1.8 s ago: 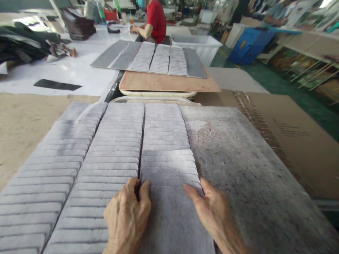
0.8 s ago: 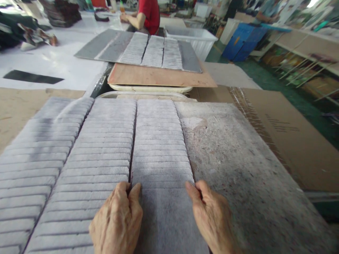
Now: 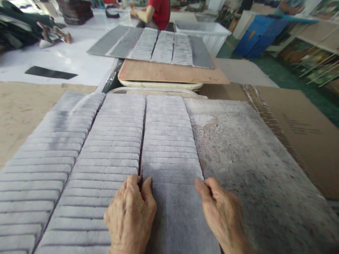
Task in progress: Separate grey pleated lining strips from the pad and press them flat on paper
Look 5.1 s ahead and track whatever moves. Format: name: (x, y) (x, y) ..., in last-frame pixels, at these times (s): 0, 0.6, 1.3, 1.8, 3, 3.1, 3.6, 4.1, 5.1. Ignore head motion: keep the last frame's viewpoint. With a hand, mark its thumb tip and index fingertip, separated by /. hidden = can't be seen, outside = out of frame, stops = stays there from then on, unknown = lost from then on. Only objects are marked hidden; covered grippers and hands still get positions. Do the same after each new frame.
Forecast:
grey lining piece: (176, 220) (176, 230) (173, 237) (174, 235) (173, 231) (173, 231) (172, 233) (172, 235) (173, 236)
left hand: (144, 179)/(139, 183) (144, 191)/(135, 175) (157, 221)/(163, 197) (147, 189)/(148, 176) (143, 188)/(142, 198) (142, 188)/(142, 198) (140, 189)/(140, 181) (143, 196)/(143, 188) (142, 194)/(138, 206)
right hand: (199, 179)/(206, 198) (197, 181)/(204, 194) (193, 189)/(194, 176) (194, 187)/(195, 180) (195, 184)/(206, 197) (196, 185)/(207, 197) (197, 183)/(199, 179) (195, 193)/(201, 196) (198, 193)/(202, 203)

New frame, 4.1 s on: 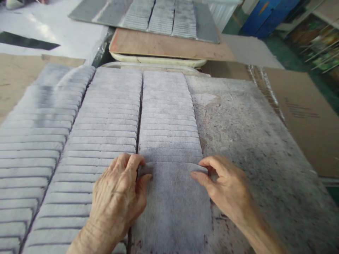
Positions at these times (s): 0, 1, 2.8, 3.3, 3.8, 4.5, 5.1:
grey lining piece: (172, 205) (174, 206) outside hidden hidden hidden hidden
left hand: (143, 172)/(142, 165) (141, 170)/(138, 181) outside unknown

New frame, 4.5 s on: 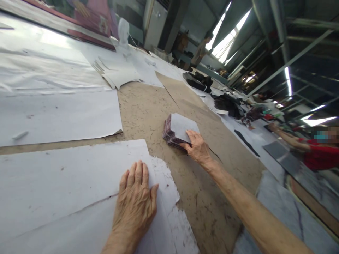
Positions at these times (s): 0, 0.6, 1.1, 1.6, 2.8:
bunch of maroon fabric pieces with grey backing: (183, 127) (183, 127) (184, 125) (196, 120) (180, 232)
right hand: (181, 142)/(185, 131) (182, 141)/(184, 132) (187, 138)/(187, 134) (206, 122)/(205, 122) (212, 225)/(199, 211)

